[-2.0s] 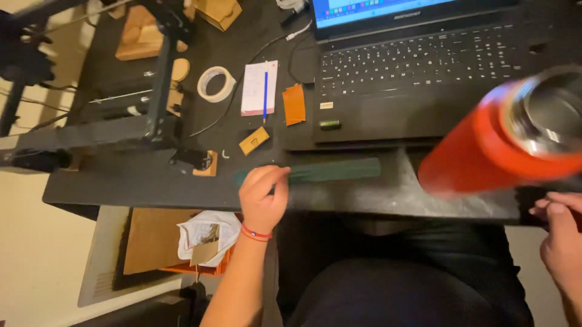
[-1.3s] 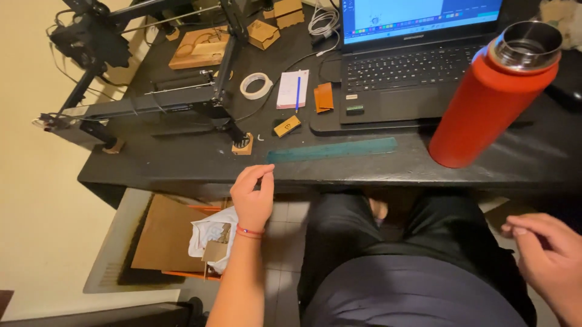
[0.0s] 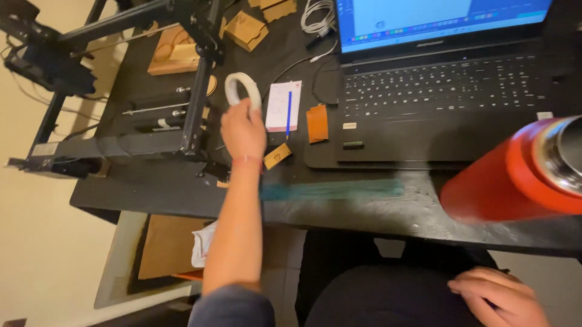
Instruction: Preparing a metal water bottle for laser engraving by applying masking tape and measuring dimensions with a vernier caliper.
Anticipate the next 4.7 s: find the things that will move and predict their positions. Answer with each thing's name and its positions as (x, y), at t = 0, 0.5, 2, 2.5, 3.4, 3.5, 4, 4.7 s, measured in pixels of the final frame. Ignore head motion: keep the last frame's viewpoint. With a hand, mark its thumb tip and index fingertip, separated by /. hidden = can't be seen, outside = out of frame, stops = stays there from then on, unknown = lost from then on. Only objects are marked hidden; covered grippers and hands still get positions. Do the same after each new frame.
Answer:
roll of masking tape: (243, 93) (324, 226) (314, 223) (292, 238) (275, 196) stops
piece of masking tape: hidden hidden hidden hidden (284, 247) (299, 241) hidden hidden
left hand: (254, 114)/(255, 120) (334, 250)/(320, 239) (287, 255)/(283, 254) (254, 256)/(253, 277) (274, 239)/(230, 218) (292, 239)/(244, 213) (372, 275)/(368, 275) (386, 293)/(372, 295)
right hand: (460, 288)/(448, 288) (332, 261)/(334, 243) (292, 250)/(288, 244) (283, 253)/(253, 218) (295, 248)/(292, 247) (315, 242)/(314, 251) (378, 276)/(394, 283) (393, 290)/(399, 293)

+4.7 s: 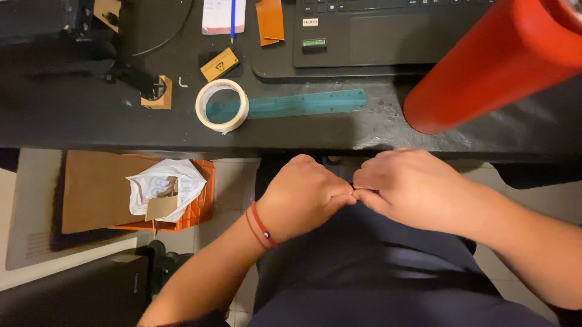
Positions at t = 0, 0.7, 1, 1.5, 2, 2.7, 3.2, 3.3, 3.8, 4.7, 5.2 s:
red metal water bottle: (496, 64) (496, 64) (496, 64) (496, 64) (496, 64) (496, 64) (496, 64) (496, 64) (474, 49) (435, 155) (426, 168)
brown leather strip: (271, 21) (271, 21) (271, 21) (271, 18) outside (487, 198) (537, 101) (529, 97) (509, 107) (481, 134) (449, 180)
piece of masking tape: hidden (406, 114) (411, 132) (564, 219) (575, 220) outside outside outside outside outside outside
piece of masking tape: hidden (337, 171) (351, 178) (455, 224) (484, 216) outside outside outside outside outside (540, 106)
left hand: (354, 195)/(338, 200) (328, 158)/(293, 102) (341, 163)/(319, 106) (263, 7)/outside outside/(238, 1) (449, 180)/(443, 180) (485, 117)/(488, 114) (482, 116)/(484, 117) (507, 133)/(451, 24) (459, 187)/(450, 112) (474, 201)/(441, 104)
right hand: (361, 191)/(366, 196) (366, 190)/(402, 109) (368, 178)/(387, 158) (464, 226)/(504, 220) (471, 226)/(505, 215) (496, 229)/outside (563, 117)/outside (545, 116)/outside (544, 109)/outside (551, 132)/outside (494, 176)/outside

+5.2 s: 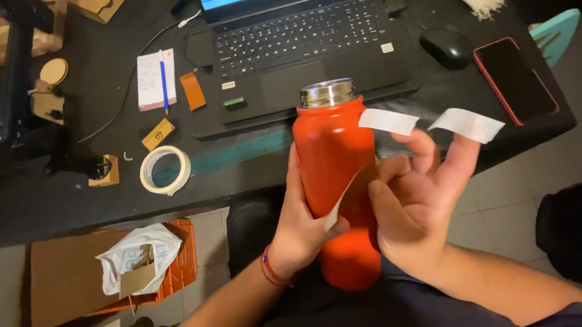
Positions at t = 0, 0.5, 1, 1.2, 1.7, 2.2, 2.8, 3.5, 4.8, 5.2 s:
red metal water bottle: (338, 186) (323, 189) (323, 188) (324, 187) (325, 189) (337, 197) (338, 199) (331, 210) (327, 200) (330, 195)
brown leather strip: (353, 193) (326, 187) (328, 196) (340, 202) (367, 161) (385, 194) (357, 191) (339, 214) (331, 200) (335, 196)
piece of masking tape: (467, 124) (411, 115) (381, 122) (370, 128) (385, 118) (383, 123) (381, 130) (387, 128) (360, 128) (366, 124)
piece of masking tape: (388, 122) (368, 104) (343, 106) (334, 109) hidden hidden hidden hidden hidden hidden
left hand: (343, 211)/(318, 135) (289, 178)/(311, 148) (297, 178)/(306, 145) (307, 181)/(302, 144) (292, 190)/(295, 138) (327, 236)/(301, 151) (341, 228)/(293, 155) (318, 217)/(307, 142) (303, 205)/(313, 145) (305, 199)/(316, 146)
right hand: (380, 182)/(464, 124) (358, 173)/(412, 113) (357, 218)/(388, 113) (345, 222)/(371, 114) (356, 174)/(392, 116) (362, 197)/(355, 142) (347, 207)/(382, 126) (364, 204)/(389, 121) (353, 190)/(350, 131) (360, 185)/(361, 125)

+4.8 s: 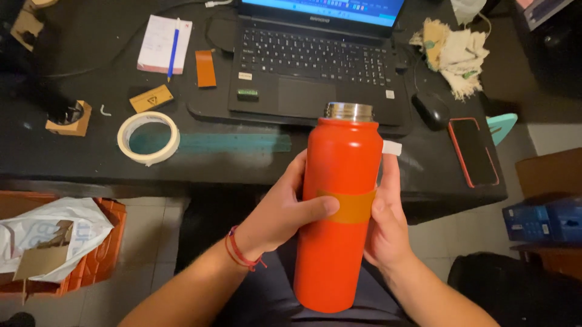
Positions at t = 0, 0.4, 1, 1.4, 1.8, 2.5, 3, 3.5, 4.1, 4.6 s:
red metal water bottle: (336, 207) (337, 203) (337, 204) (338, 205) (335, 205) (326, 207) (318, 205) stops
brown leather strip: (347, 206) (347, 204) (346, 209) (348, 207) (354, 218) (336, 218) (324, 216) (321, 222) (323, 219) (321, 212)
piece of masking tape: (391, 148) (390, 148) (389, 143) (395, 139) (473, 139) (417, 146) (402, 145) (393, 141) (392, 147) (387, 188)
piece of masking tape: hidden hidden hidden hidden (414, 175) (367, 211) (358, 204) (355, 206) (355, 208) (351, 196)
left hand: (335, 201)/(335, 153) (334, 197)/(336, 155) (333, 204)/(348, 169) (342, 203)/(346, 161) (328, 204)/(334, 168) (323, 213)/(329, 174) (311, 211)/(319, 175) (311, 221)/(316, 177) (309, 214)/(317, 176) (309, 207)/(318, 172)
right hand: (378, 199)/(373, 149) (377, 199)/(379, 148) (374, 200)/(379, 138) (373, 199)/(390, 141) (423, 188)/(466, 137) (368, 210)/(414, 142) (355, 209)/(400, 143) (353, 206)/(391, 138) (355, 205)/(393, 145) (357, 204)/(384, 187)

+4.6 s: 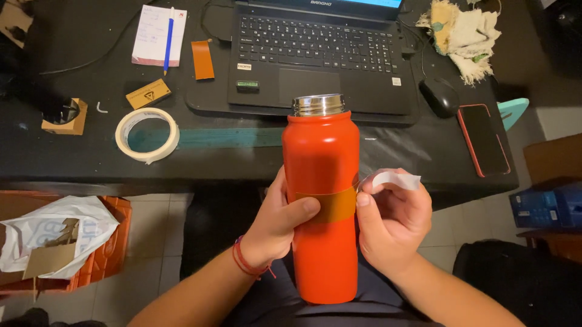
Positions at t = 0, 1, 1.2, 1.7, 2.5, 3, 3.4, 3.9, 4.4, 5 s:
piece of masking tape: (397, 180) (398, 182) (388, 182) (404, 164) (394, 173) (396, 174) (381, 201) (386, 235) (428, 191) (417, 227)
piece of masking tape: (359, 189) (365, 190) (357, 189) (355, 189) (351, 181) (348, 177) (351, 196) (350, 193) (359, 194) (365, 189)
left hand: (316, 202)/(323, 164) (318, 198)/(330, 167) (313, 194)/(328, 166) (310, 195)/(324, 164) (310, 203)/(318, 163) (302, 195)/(317, 163) (301, 201)/(315, 167) (297, 202)/(313, 166) (304, 209)/(318, 161) (315, 204)/(325, 156)
right hand: (365, 197)/(394, 179) (372, 204)/(402, 178) (367, 208)/(395, 180) (364, 215)/(402, 158) (360, 190)/(393, 168) (358, 200)/(400, 171) (360, 233)/(385, 195) (354, 265)/(371, 220) (373, 214)/(433, 188) (367, 205)/(441, 226)

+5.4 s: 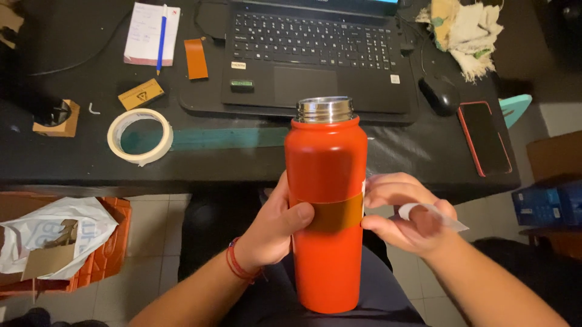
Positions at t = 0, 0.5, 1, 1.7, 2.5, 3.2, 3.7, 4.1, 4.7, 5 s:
red metal water bottle: (326, 204) (325, 206) (331, 200) (346, 247) (329, 274) (309, 264) (307, 265) (299, 270) stops
brown leather strip: (331, 214) (329, 213) (340, 206) (359, 236) (317, 264) (301, 245) (307, 247) (297, 258) hidden hidden
piece of masking tape: (431, 213) (418, 207) (375, 250) (396, 238) (321, 245) (328, 224) (322, 248) (321, 258) (308, 268) (307, 269)
left hand: (314, 209)/(325, 155) (296, 198)/(326, 164) (321, 199)/(324, 157) (333, 265)/(338, 221) (281, 279)/(307, 259) (284, 252)/(298, 252) (284, 247)/(302, 253) (280, 252)/(298, 258) (282, 258)/(290, 268) (283, 259)/(291, 272)
right hand: (361, 221)/(445, 200) (371, 234)/(425, 205) (348, 304)/(382, 241) (391, 299)/(388, 230) (365, 289)/(320, 241) (354, 267)/(331, 225) (336, 244)/(325, 246) (334, 253)/(286, 192) (324, 257)/(253, 213) (320, 256)/(254, 206)

